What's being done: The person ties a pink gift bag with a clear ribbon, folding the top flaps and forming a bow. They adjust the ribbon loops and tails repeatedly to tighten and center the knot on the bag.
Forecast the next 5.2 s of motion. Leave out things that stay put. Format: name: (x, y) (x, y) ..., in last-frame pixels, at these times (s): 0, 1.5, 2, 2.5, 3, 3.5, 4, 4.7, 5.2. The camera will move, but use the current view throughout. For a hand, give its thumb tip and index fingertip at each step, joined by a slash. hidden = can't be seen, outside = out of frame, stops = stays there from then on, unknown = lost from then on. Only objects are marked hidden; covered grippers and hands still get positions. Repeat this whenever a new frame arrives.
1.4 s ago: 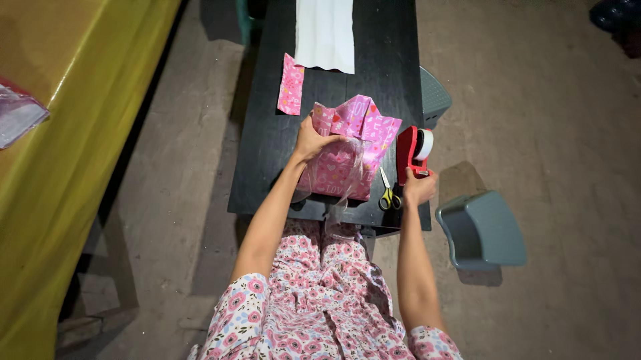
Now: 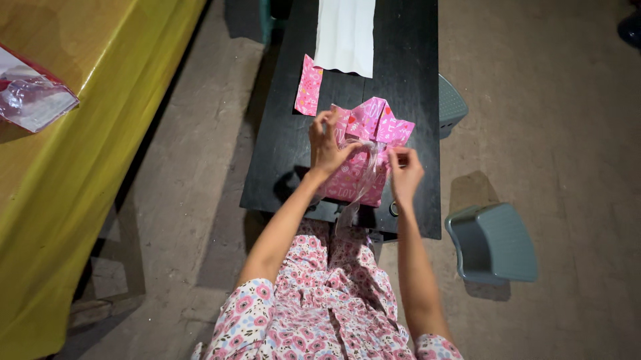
clear ribbon: (371, 149) (367, 145) (366, 150) (365, 146) (364, 143) stops
left hand: (360, 146)/(335, 110) (358, 143)/(355, 143) (354, 144)/(349, 144) (352, 142)/(350, 139) (347, 148)/(344, 147) (345, 148)/(344, 144) (346, 150)/(343, 140) (341, 136)/(340, 137) (352, 141)/(348, 144)
right hand: (391, 151)/(395, 152) (373, 152)/(381, 152) (376, 156)/(381, 156) (376, 156)/(380, 155) (376, 164)/(381, 165) (380, 163)/(386, 162) (378, 166)/(375, 159) (385, 154)/(386, 156) (377, 150)/(385, 158)

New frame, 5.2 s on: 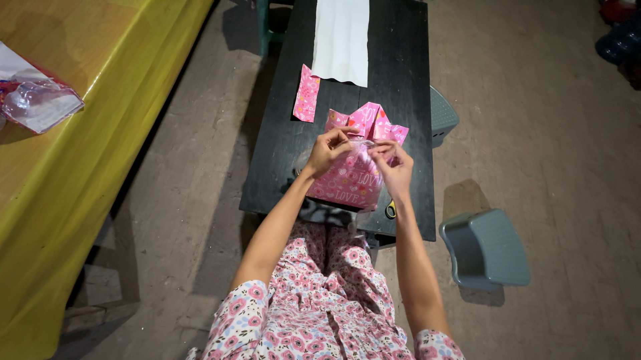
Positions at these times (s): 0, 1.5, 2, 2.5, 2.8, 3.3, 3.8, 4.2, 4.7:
right hand: (375, 154)/(383, 162) (369, 158)/(382, 157) (386, 162)/(387, 162) (385, 164)/(386, 162) (386, 169)/(387, 171) (397, 145)/(395, 145) (382, 155)/(381, 149) stops

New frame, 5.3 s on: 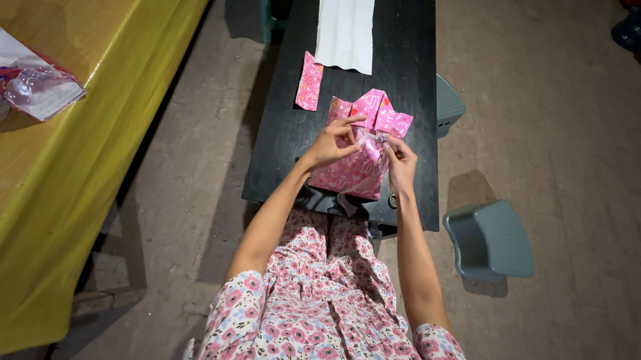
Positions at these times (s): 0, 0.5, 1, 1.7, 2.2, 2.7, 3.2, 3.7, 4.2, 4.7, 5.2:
left hand: (356, 148)/(346, 147) (362, 133)/(366, 127) (368, 132)/(366, 125) (368, 138)/(377, 127) (367, 139)/(362, 115) (371, 137)/(368, 129) (363, 136)/(370, 131) (364, 138)/(370, 137) (363, 139)/(369, 139) (371, 138)/(371, 130) (366, 129)/(361, 120)
right hand: (384, 146)/(384, 138) (387, 144)/(388, 135) (385, 139)/(386, 130) (384, 134)/(384, 128) (378, 136)/(376, 127) (377, 136)/(375, 127) (382, 131)/(378, 125) (385, 134)/(380, 129) (375, 142)/(377, 134) (383, 129)/(381, 127) (382, 130)/(390, 124)

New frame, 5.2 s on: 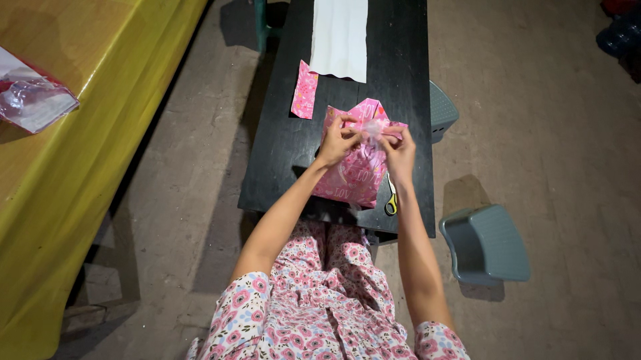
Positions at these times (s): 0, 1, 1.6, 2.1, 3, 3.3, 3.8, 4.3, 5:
left hand: (362, 134)/(356, 125) (364, 145)/(368, 131) (364, 140)/(366, 132) (364, 143)/(372, 140) (363, 142)/(360, 132) (362, 140)/(358, 136) (361, 135)/(359, 131) (357, 135)/(358, 132) (351, 136)/(350, 133)
right hand: (377, 135)/(384, 129) (375, 139)/(375, 131) (378, 134)/(374, 131) (376, 139)/(371, 134) (370, 142)/(373, 134) (366, 143)/(371, 136) (363, 144)/(373, 138) (371, 148)/(379, 145) (374, 146)/(383, 140)

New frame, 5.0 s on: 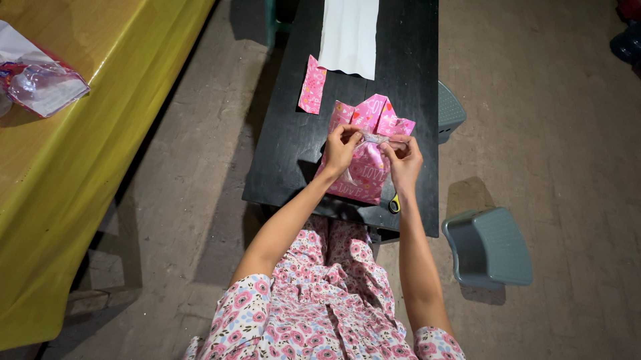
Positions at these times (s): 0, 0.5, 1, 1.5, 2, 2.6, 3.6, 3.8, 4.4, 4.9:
left hand: (360, 133)/(359, 130) (347, 130)/(346, 128) (362, 131)/(358, 129) (351, 135)/(350, 131) (364, 130)/(355, 119) (368, 143)/(359, 134) (375, 148)/(369, 137) (375, 148)/(368, 138) (363, 127)/(375, 99) (363, 129)/(359, 132)
right hand: (383, 144)/(392, 138) (389, 146)/(399, 142) (389, 147)/(401, 138) (387, 159)/(396, 160) (394, 148)/(403, 143) (381, 148)/(387, 140) (390, 130)/(392, 128) (388, 132)/(390, 128) (379, 146)/(385, 134) (388, 134)/(392, 131)

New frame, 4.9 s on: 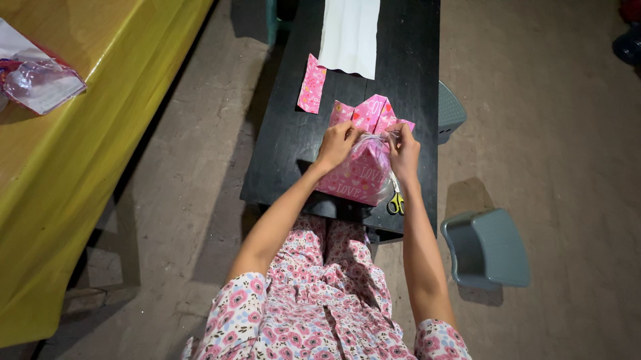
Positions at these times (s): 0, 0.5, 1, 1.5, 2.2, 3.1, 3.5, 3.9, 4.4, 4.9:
left hand: (360, 129)/(357, 131) (349, 136)/(348, 136) (352, 131)/(348, 127) (347, 135)/(345, 134) (339, 151)/(334, 142) (367, 147)/(365, 137) (370, 150)/(376, 140) (366, 146)/(373, 137) (371, 151)/(368, 142) (348, 119)/(340, 118)
right hand: (385, 133)/(390, 131) (384, 131)/(390, 131) (385, 143)/(396, 131) (393, 137)/(399, 133) (374, 160)/(387, 155) (383, 154)/(388, 150) (385, 150)/(384, 148) (390, 142)/(386, 139) (393, 147)/(388, 137) (399, 147)/(406, 143)

